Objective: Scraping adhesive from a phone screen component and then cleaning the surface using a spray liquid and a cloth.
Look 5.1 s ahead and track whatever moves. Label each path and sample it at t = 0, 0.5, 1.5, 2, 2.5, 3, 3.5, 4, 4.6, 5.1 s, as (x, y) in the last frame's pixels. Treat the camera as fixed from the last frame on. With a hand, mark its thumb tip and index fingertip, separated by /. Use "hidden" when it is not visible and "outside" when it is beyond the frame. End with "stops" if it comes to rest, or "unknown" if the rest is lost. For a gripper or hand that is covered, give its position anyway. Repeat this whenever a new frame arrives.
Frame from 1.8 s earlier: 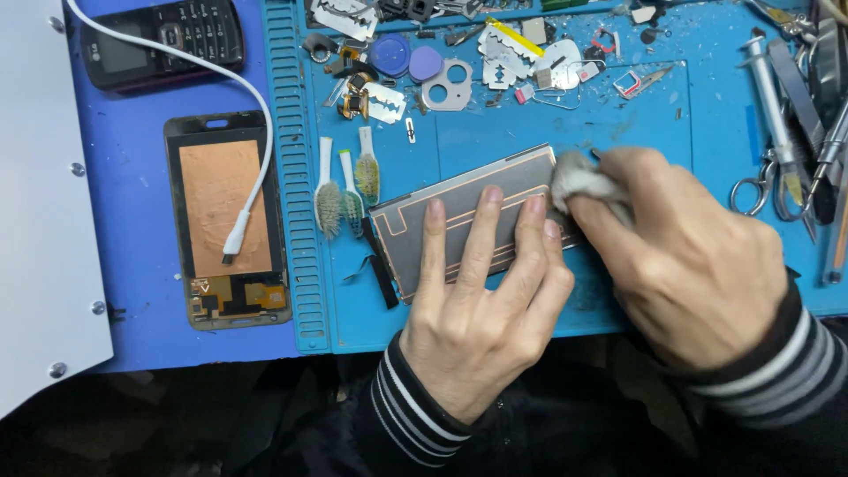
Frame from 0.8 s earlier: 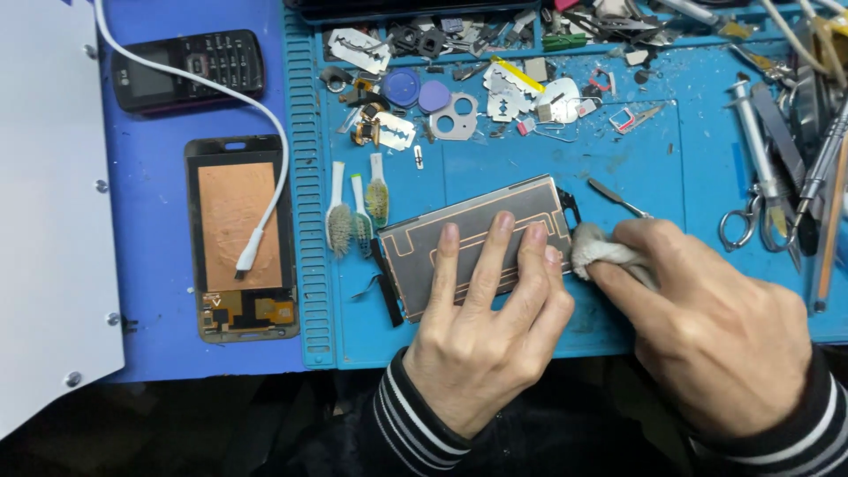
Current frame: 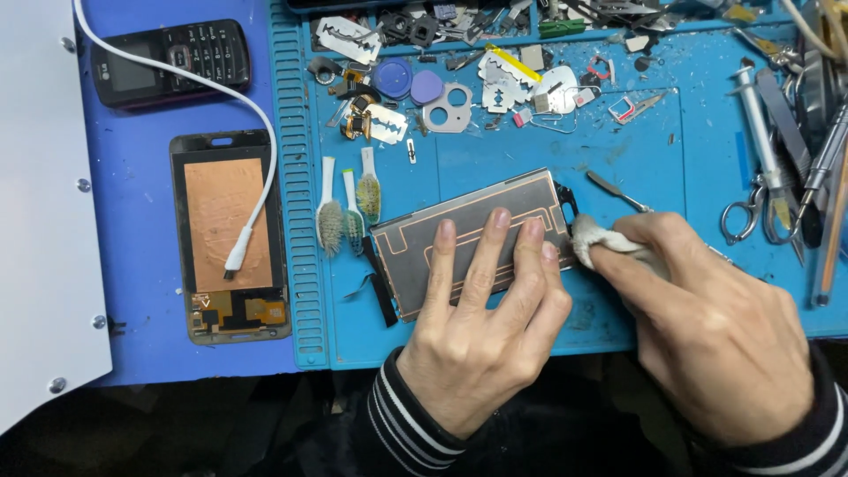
white cleaning cloth: (604, 241) (588, 213) (599, 220) (579, 187) (575, 192) (569, 187) (572, 182) (600, 244) (588, 215) (579, 207)
right hand: (645, 278)/(595, 228) (644, 255)/(593, 224) (599, 232)/(633, 210) (585, 197)/(615, 193) (585, 198)/(617, 193) (584, 191)/(618, 189) (582, 190)/(619, 188) (605, 246)/(641, 245) (591, 208)/(625, 201) (582, 203)/(622, 201)

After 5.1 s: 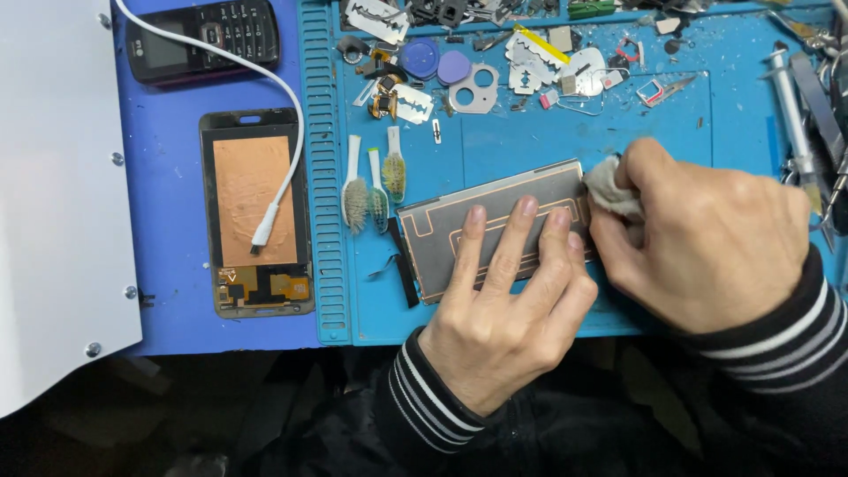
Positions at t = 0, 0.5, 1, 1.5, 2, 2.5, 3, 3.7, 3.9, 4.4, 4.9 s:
white cleaning cloth: (611, 188) (608, 190) (702, 246) outside outside outside outside hidden hidden hidden hidden
thin metal scraping spatula: (629, 165) (629, 165) (629, 165) (629, 165) (629, 165) (720, 216) (830, 217) (770, 241) (761, 242) (737, 252) (726, 261)
left hand: (568, 263)/(572, 246) (563, 262)/(567, 248) (563, 262)/(571, 249) (560, 263)/(571, 251) (561, 264)/(576, 249) (557, 267)/(576, 249) (557, 263)/(574, 247) (565, 256)/(577, 242) (564, 253)/(575, 241) (563, 250)/(569, 245) (563, 245)/(567, 242)
right hand: (605, 190)/(648, 188) (601, 189)/(639, 187) (669, 255)/(703, 266) (840, 219)/(825, 203) (833, 224)/(846, 178) (748, 238)/(764, 221) (758, 212)/(809, 186) (666, 243)/(727, 232) (665, 239)/(724, 229) (648, 243)/(707, 232) (640, 248)/(706, 234)

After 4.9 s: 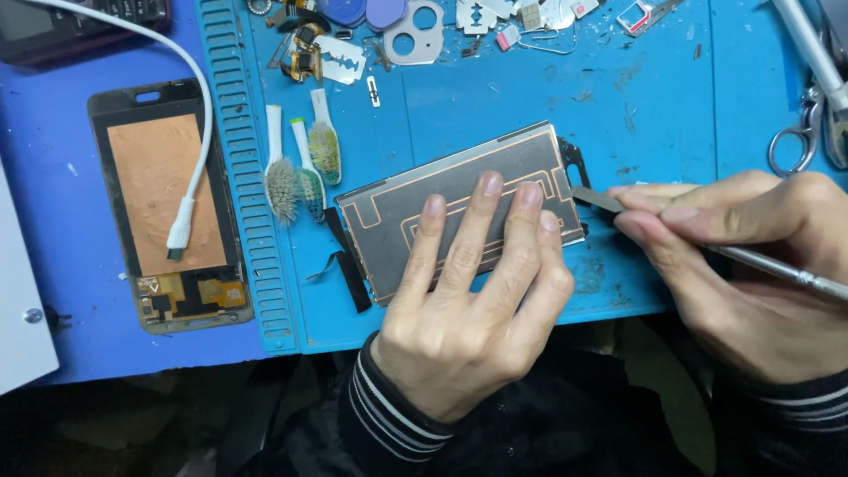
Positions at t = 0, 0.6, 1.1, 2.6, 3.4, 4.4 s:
thin metal scraping spatula: (735, 253) (756, 286) (751, 286) (719, 302) (741, 248) (739, 192)
left hand: (541, 235)/(545, 232) (544, 242)/(553, 230) (544, 239)/(551, 231) (540, 237)/(546, 233) (538, 244)/(548, 231) (513, 228)/(532, 223)
right hand: (633, 232)/(711, 214) (628, 238)/(706, 242) (620, 237)/(699, 245) (617, 237)/(661, 244) (627, 177)/(687, 182) (634, 222)/(688, 152)

